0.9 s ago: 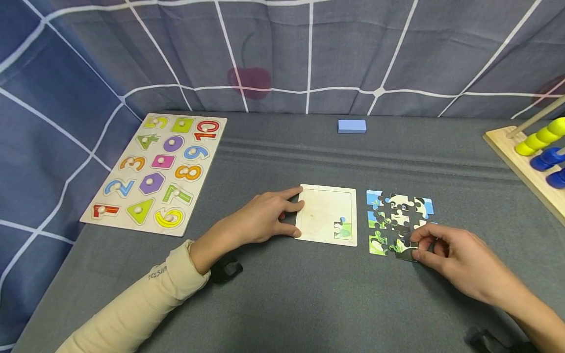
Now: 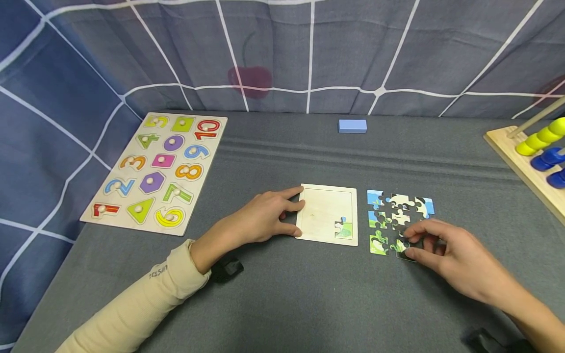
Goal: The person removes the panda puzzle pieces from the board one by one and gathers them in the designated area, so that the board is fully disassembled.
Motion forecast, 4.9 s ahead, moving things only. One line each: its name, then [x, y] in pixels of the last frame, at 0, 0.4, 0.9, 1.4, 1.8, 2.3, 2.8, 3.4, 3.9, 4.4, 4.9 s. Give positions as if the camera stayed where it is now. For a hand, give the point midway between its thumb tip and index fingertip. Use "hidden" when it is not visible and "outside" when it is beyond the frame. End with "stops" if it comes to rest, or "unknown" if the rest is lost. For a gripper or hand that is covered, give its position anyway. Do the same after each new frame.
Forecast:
green corner panda puzzle piece: [344, 229] [344, 229] [344, 229] [343, 230] [345, 229] [345, 230] [345, 231] [349, 234] [382, 241] [424, 254] [436, 257]
right hand: [406, 250] [380, 245] [346, 236] [341, 233] [343, 230] [345, 229] [346, 230] [349, 234] [383, 238] [425, 246] [440, 251]

